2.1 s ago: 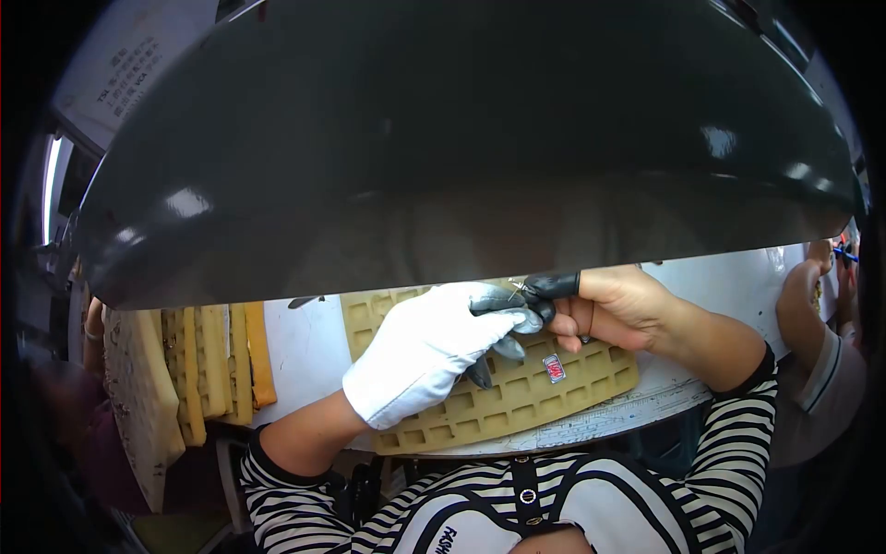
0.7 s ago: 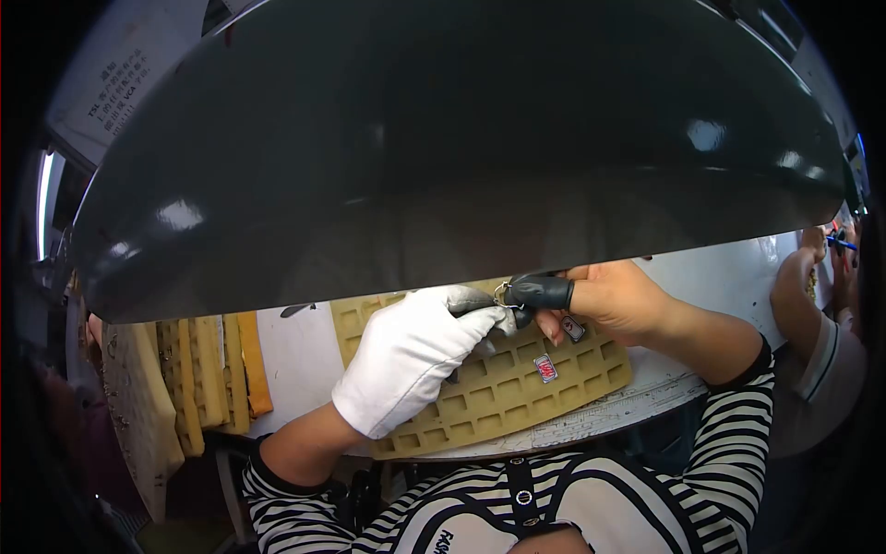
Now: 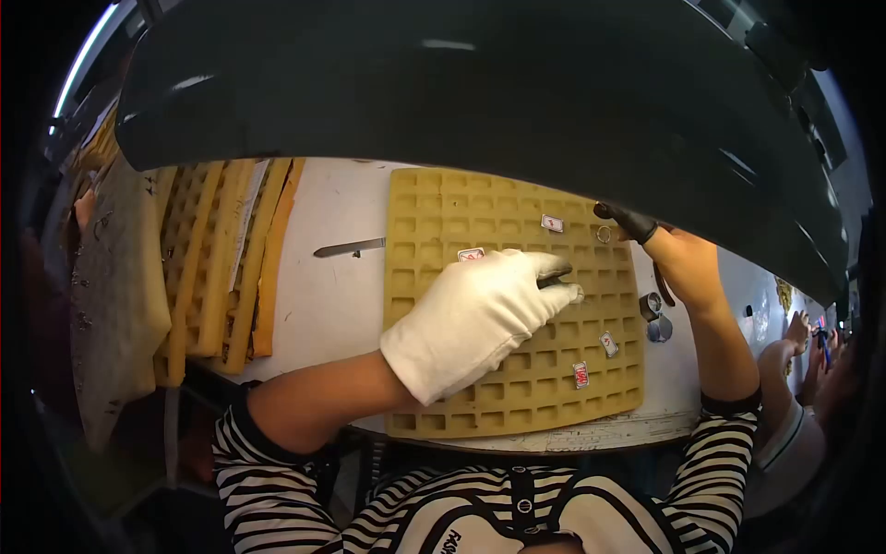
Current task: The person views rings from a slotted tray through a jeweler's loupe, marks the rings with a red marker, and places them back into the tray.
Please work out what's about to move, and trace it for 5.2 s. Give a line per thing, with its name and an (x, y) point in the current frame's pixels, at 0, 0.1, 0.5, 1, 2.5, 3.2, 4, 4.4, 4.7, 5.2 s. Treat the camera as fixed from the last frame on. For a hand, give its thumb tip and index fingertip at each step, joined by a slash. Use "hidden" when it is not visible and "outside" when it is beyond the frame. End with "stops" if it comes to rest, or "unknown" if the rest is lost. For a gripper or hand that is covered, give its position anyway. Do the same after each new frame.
gold ring: hidden (490, 363) (490, 363) (490, 363) (548, 295) (542, 298) (552, 299) (547, 292) (549, 293) (546, 302)
left hand: (568, 310)/(561, 271) (565, 311)/(560, 262) (456, 218)/(480, 178) (446, 213)/(467, 173) (530, 321)/(555, 301) (524, 313)/(549, 293) (565, 300)/(564, 300) (511, 304)/(518, 285) (521, 303)/(541, 280) (558, 305)/(562, 293)
right hand: (626, 230)/(617, 212) (624, 194)/(615, 176) (624, 204)/(618, 189) (618, 268)/(614, 255) (584, 312)/(577, 290) (591, 320)/(591, 297) (595, 317)/(594, 297) (596, 310)/(597, 290) (597, 318)/(604, 303) (588, 322)/(591, 296)

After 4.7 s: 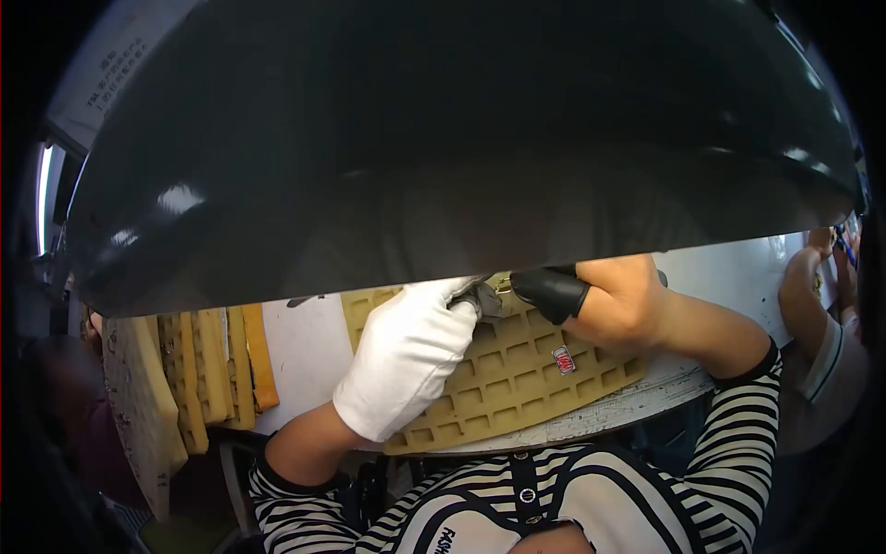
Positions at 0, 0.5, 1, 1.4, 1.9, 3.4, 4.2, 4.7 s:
gold ring: (503, 284) (499, 296) (502, 304) (503, 298) (507, 288) (512, 294) (563, 295) hidden
metal jeweler's loupe: (662, 278) (662, 278) (662, 278) (662, 278) (662, 278) (662, 278) (644, 260) (592, 342)
left hand: (461, 310)/(483, 277) (494, 306)/(503, 288) (491, 316)/(493, 307) (488, 319)/(491, 301) (499, 309)/(505, 298) (541, 312)/(517, 299) (569, 305)/(562, 321) (587, 335)/(567, 347)
right hand: (551, 304)/(551, 287) (543, 310)/(535, 283) (552, 313)/(560, 303) (548, 292)/(525, 282) (558, 304)/(548, 285) (529, 295)/(522, 281) (669, 280)/(675, 278) (628, 347)/(647, 349)

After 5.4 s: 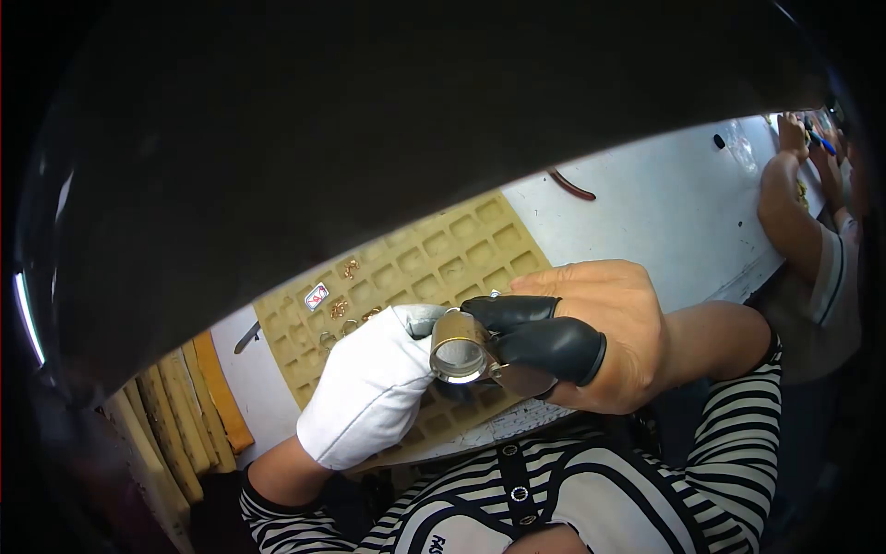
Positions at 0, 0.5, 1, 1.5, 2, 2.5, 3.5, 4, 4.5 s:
gold ring: hidden hidden hidden hidden (423, 305) (407, 305) (429, 266) (423, 298) hidden
metal jeweler's loupe: (471, 352) (469, 351) (469, 347) (471, 350) hidden hidden hidden hidden (435, 326)
left hand: (476, 339)/(478, 332) (479, 351)/(465, 341) (455, 333)/(467, 348) (474, 344)/(468, 348) (424, 309)/(449, 300) (409, 305)/(434, 278) (447, 305)/(423, 270) (433, 304)/(458, 326) (427, 318)/(454, 339)
right hand: (524, 355)/(566, 352) (524, 354)/(562, 353) (526, 356)/(563, 351) (522, 354)/(557, 352) (513, 184)/(492, 177) (484, 183)/(477, 177) (466, 249)/(464, 237) (501, 266)/(421, 226) (495, 328)/(496, 310)

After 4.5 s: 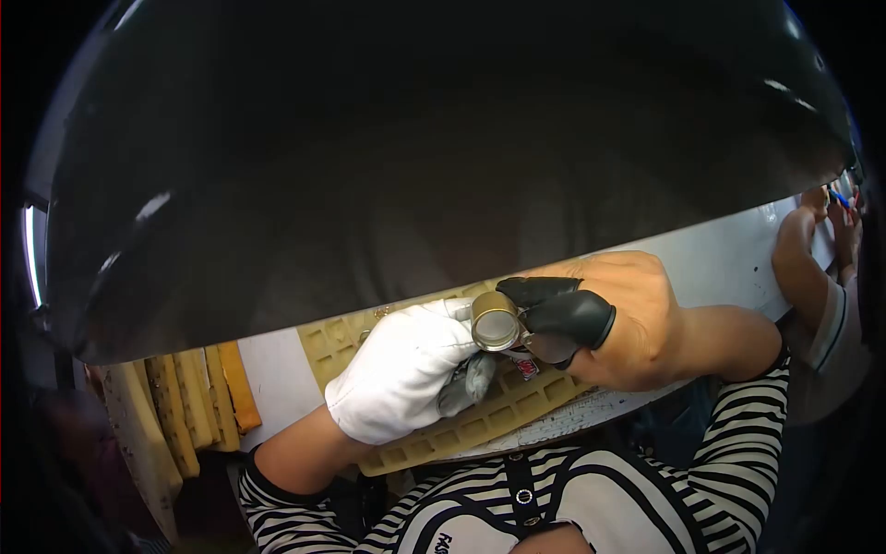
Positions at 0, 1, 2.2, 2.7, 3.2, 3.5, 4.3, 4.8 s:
metal jeweler's loupe: (507, 325) (506, 333) (511, 337) (516, 338) hidden hidden hidden (542, 205)
left hand: (490, 318)/(507, 342) (486, 372)/(515, 343) (500, 316)/(520, 342) (482, 336)/(489, 317) (489, 304)/(504, 321) (492, 296)/(503, 321) (348, 236)/(357, 222) (298, 245)/(330, 231)
right hand: (551, 335)/(559, 318) (550, 338)/(579, 337) (545, 336)/(564, 338) (553, 339)/(571, 342) (605, 192)/(601, 189) (603, 194)/(600, 183) (584, 214)/(582, 208) (435, 330)/(431, 323)

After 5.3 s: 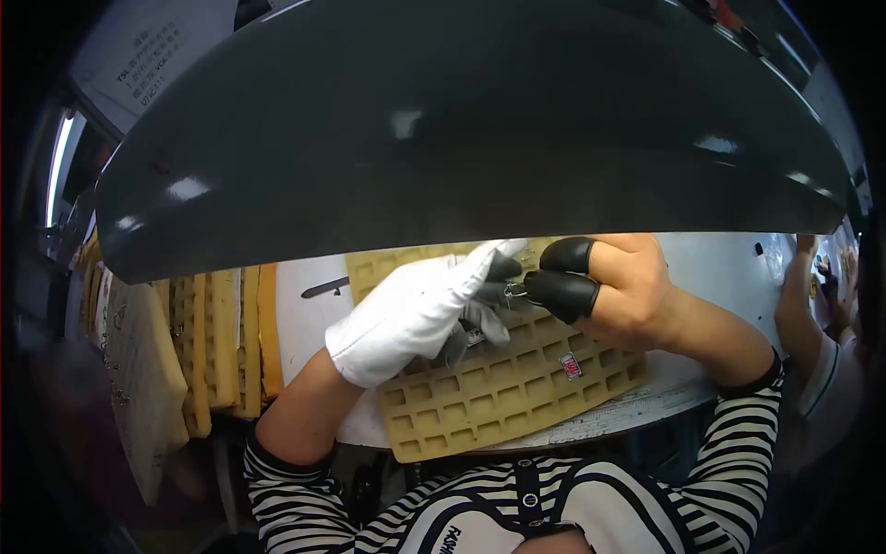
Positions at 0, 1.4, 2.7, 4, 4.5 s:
gold ring: (514, 294) (531, 295) (528, 306) (523, 302) (522, 301)
left hand: (491, 240)/(517, 270) (519, 303)/(513, 286) (518, 301)/(514, 313) (513, 316)/(511, 302) (510, 320)/(510, 283)
right hand: (560, 300)/(558, 287) (569, 301)/(550, 289) (560, 307)/(544, 294) (561, 304)/(540, 284) (559, 304)/(540, 297)

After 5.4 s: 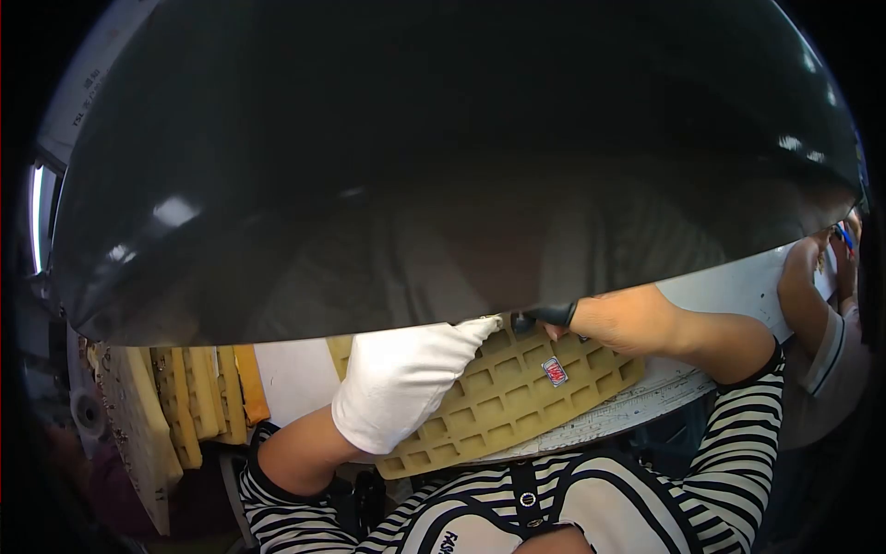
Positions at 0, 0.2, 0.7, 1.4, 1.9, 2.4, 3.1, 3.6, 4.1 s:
left hand: (487, 351)/(478, 312) (483, 350)/(473, 311) (469, 318)/(462, 307) (492, 369)/(481, 328) (513, 352)/(502, 322) (510, 351)/(489, 324) unknown
right hand: (536, 330)/(530, 330) (538, 332)/(536, 330) (632, 225)/(616, 198) (567, 362)/(578, 345) (571, 359)/(606, 354) (570, 359)/(602, 356) (569, 358)/(604, 357) (568, 364)/(606, 360) (575, 372)/(613, 363)

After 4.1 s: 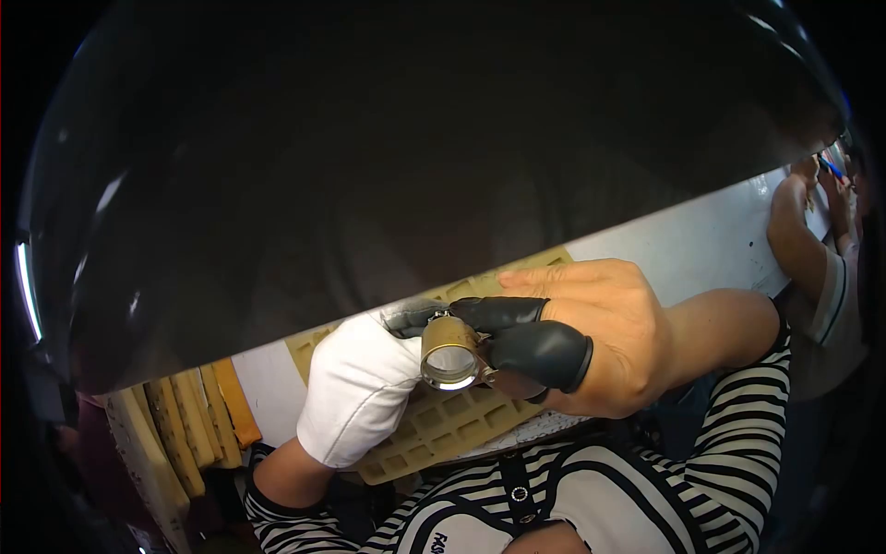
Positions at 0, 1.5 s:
left hand: (461, 353)/(453, 313) (472, 356)/(434, 334)

